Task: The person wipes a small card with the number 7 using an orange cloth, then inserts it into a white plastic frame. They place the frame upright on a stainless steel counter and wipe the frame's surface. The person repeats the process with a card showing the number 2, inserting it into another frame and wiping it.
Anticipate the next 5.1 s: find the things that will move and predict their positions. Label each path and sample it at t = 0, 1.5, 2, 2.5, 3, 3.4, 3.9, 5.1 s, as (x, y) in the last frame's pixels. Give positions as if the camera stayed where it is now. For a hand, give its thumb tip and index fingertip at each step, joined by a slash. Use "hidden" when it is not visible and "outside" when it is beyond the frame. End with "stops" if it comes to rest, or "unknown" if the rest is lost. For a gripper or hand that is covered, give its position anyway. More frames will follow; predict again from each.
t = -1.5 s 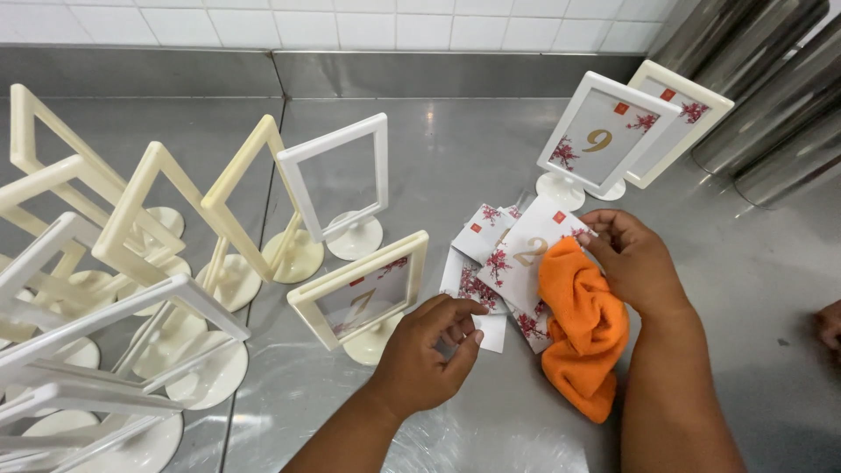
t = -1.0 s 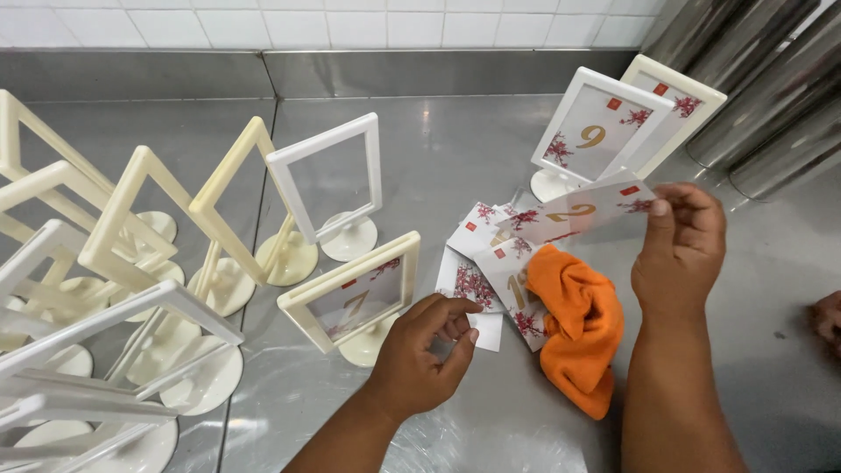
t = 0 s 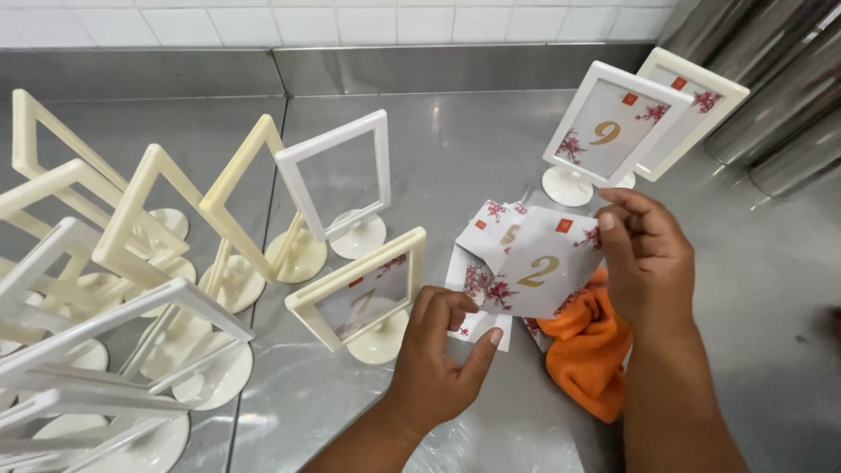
white floral number 2 card: (541, 268) (492, 281) (488, 282) (492, 288) (491, 289) (494, 288) (505, 271) (518, 252)
clear plastic sheet: (544, 263) (515, 274) hidden hidden hidden hidden hidden (564, 235)
left hand: (493, 333)/(476, 311) (472, 315)/(491, 287) (480, 323)/(487, 288) (477, 325)/(491, 292) (468, 320)/(501, 295) (474, 312)/(494, 294) (483, 312)/(496, 300) (372, 285)/(322, 258)
right hand: (610, 217)/(606, 196) (552, 240)/(552, 239) (533, 254)/(528, 211) (527, 265)/(533, 228) (528, 263)/(533, 226) (528, 256)/(526, 219) (547, 238)/(556, 207) (584, 218)/(595, 202)

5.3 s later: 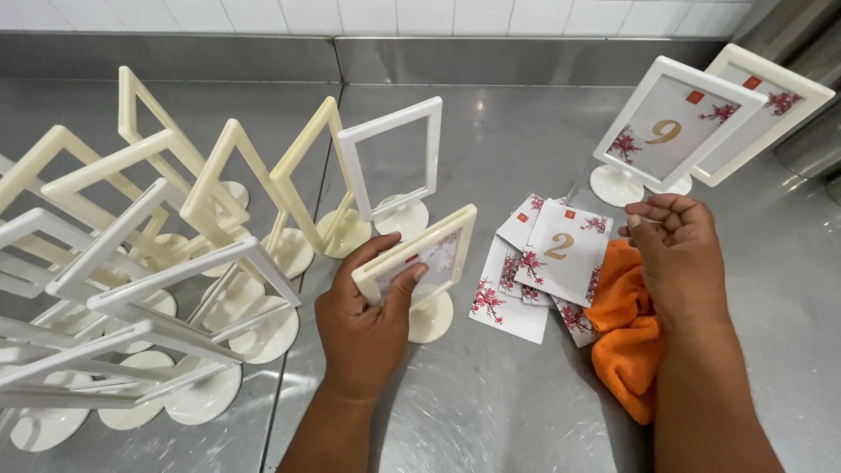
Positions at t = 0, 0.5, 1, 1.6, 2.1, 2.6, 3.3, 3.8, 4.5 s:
clear plastic sheet: (615, 236) (612, 237) (613, 236) (661, 208) (644, 217) (665, 212) (660, 209) (660, 207) (540, 320)
cream stand frame with number 7 card: (418, 265) (423, 272) (431, 270) (439, 275) (430, 272) (401, 275) (400, 274) (401, 273) (395, 285)
left hand: (418, 266)/(394, 240) (422, 269)/(397, 256) (431, 273)/(404, 256) (436, 278)/(416, 246) (418, 278)/(395, 236) (383, 288)/(336, 215) (411, 273)/(354, 222) (417, 277)/(372, 227) (531, 370)/(521, 277)
right hand: (635, 218)/(651, 203) (633, 219)/(649, 204) (634, 220)/(649, 204) (682, 208)/(728, 196) (663, 214)/(694, 193) (688, 211)/(722, 192) (681, 212)/(711, 192) (683, 211)/(714, 192) (582, 299)/(585, 268)

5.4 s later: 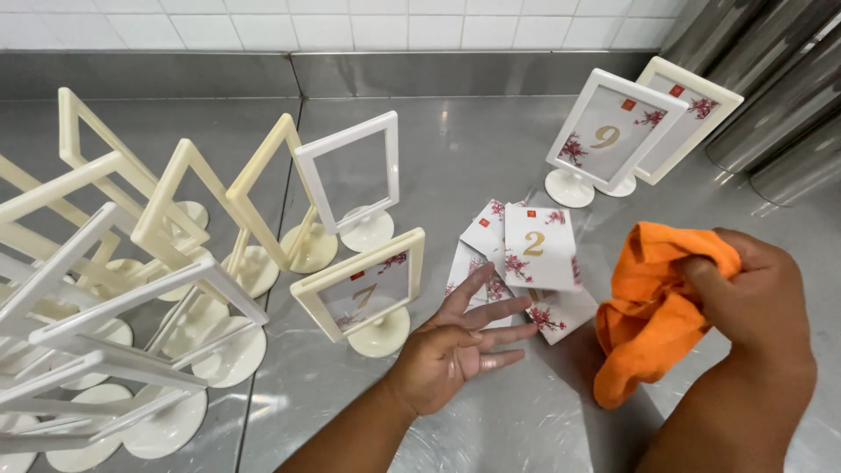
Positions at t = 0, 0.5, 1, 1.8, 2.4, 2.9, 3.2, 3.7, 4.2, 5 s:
clear plastic sheet: (486, 328) (466, 344) (482, 360) (473, 344) (464, 342) (462, 343) (479, 344) (470, 346) (459, 331) (464, 326)
orange cloth: (657, 302) (465, 295) (475, 296) (499, 291) (480, 315) (469, 318) (493, 271) (466, 294) (456, 326) (475, 361)
left hand: (482, 334)/(493, 266) (401, 291)/(493, 275) (407, 290)/(488, 265) (428, 281)/(481, 255) (426, 282)/(474, 259) (428, 283)/(476, 264) (446, 288)/(497, 278) (454, 302)/(496, 288) (422, 277)/(476, 257) (425, 277)/(476, 258)
right hand: (698, 269)/(692, 274) (486, 326)/(450, 279) (477, 351)/(465, 309) (508, 322)/(487, 298) (486, 355)/(474, 337) (471, 358)/(460, 340) (496, 296)/(494, 270) (467, 325)/(450, 301) (463, 356)/(452, 349) (495, 396)/(462, 397)

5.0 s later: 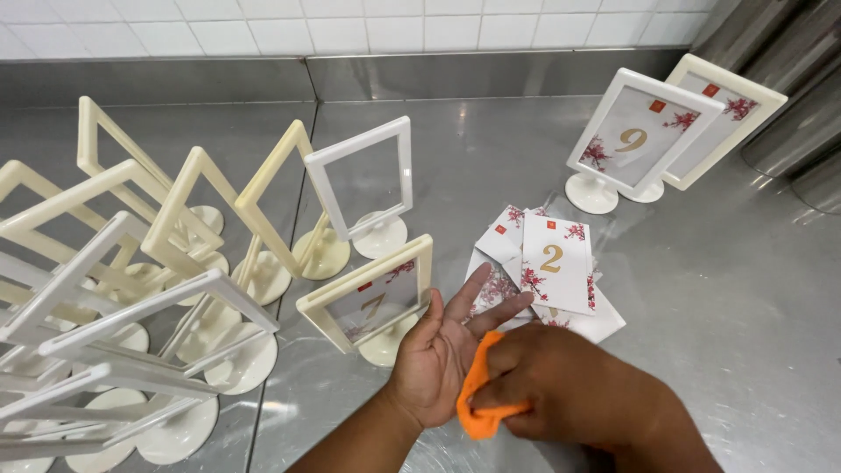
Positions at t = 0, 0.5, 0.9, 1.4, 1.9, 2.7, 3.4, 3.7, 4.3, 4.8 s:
clear plastic sheet: (476, 339) (479, 352) (483, 354) (485, 355) (490, 352) (481, 342) (491, 346) (492, 349) (494, 353) (483, 337)
orange cloth: (484, 386) (485, 303) (484, 301) (491, 292) (501, 309) (499, 366) (531, 297) (517, 295) (493, 295) (480, 356)
left hand: (435, 288)/(490, 268) (445, 293)/(506, 286) (460, 307)/(504, 302) (451, 298)/(510, 289) (442, 290)/(494, 267) (439, 289)/(490, 267) (446, 294)/(498, 273) (450, 296)/(511, 280) (469, 314)/(513, 334) (446, 291)/(497, 272)
right hand: (507, 414)/(473, 414) (493, 324)/(472, 305) (489, 326)/(469, 303) (488, 321)/(484, 285) (514, 339)/(489, 310) (516, 391)/(486, 389) (533, 307)/(520, 285) (512, 314)/(501, 287) (497, 317)/(476, 297) (493, 373)/(464, 375)

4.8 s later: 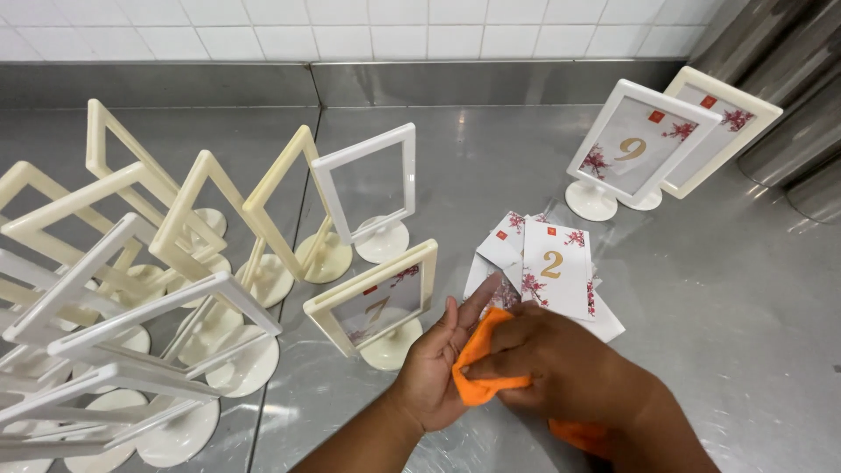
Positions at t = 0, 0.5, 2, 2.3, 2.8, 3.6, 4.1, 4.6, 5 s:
clear plastic sheet: (486, 342) (486, 339) (501, 354) (494, 344) (486, 335) (492, 355) (503, 350) (503, 341) (505, 331)
orange cloth: (484, 360) (497, 370) (502, 293) (503, 296) (478, 371) (495, 310) (516, 287) (512, 314) (536, 344)
left hand: (451, 296)/(501, 277) (449, 293)/(500, 275) (467, 311)/(524, 304) (444, 294)/(493, 272) (444, 295)/(496, 275) (452, 297)/(520, 298) (461, 303)/(518, 295) (446, 294)/(496, 273) (438, 292)/(489, 270)
right hand: (496, 377)/(468, 380) (519, 386)/(484, 397) (512, 320)/(495, 294) (513, 318)/(493, 295) (496, 389)/(470, 404) (500, 333)/(476, 310) (521, 302)/(512, 292) (519, 342)/(495, 321) (554, 361)/(529, 363)

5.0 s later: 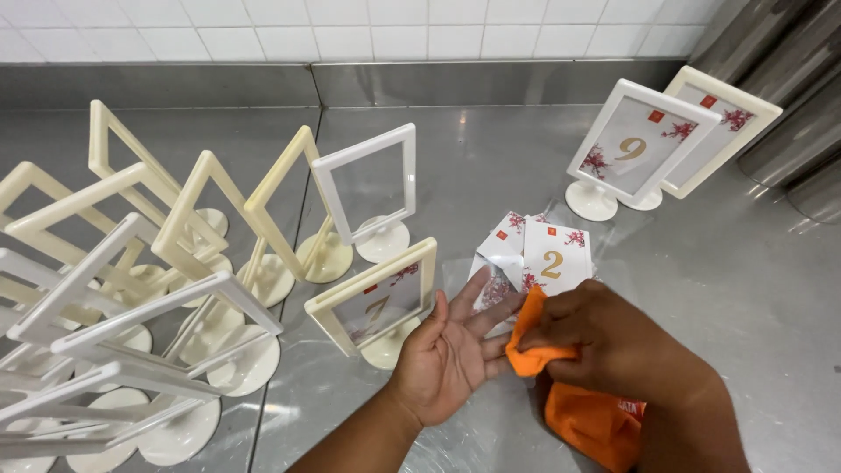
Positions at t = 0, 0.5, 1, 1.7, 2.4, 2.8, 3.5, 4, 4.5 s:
clear plastic sheet: (506, 328) (512, 343) (506, 352) (492, 329) (494, 349) (506, 311) (482, 343) (471, 345) (477, 329)
orange cloth: (536, 342) (511, 298) (512, 289) (497, 362) (491, 317) (572, 347) (495, 296) (469, 325) (487, 385)
left hand: (439, 290)/(490, 268) (455, 298)/(513, 287) (466, 306)/(527, 297) (446, 290)/(502, 272) (454, 295)/(515, 292) (501, 331)/(478, 305) (442, 294)/(484, 264) (411, 289)/(482, 267) (421, 287)/(477, 260)
right hand: (555, 359)/(529, 361) (515, 318)/(496, 292) (517, 314)/(500, 288) (517, 391)/(484, 392) (487, 339)/(475, 318) (568, 286)/(557, 263) (511, 323)/(479, 299) (471, 354)/(452, 340) (503, 409)/(467, 403)

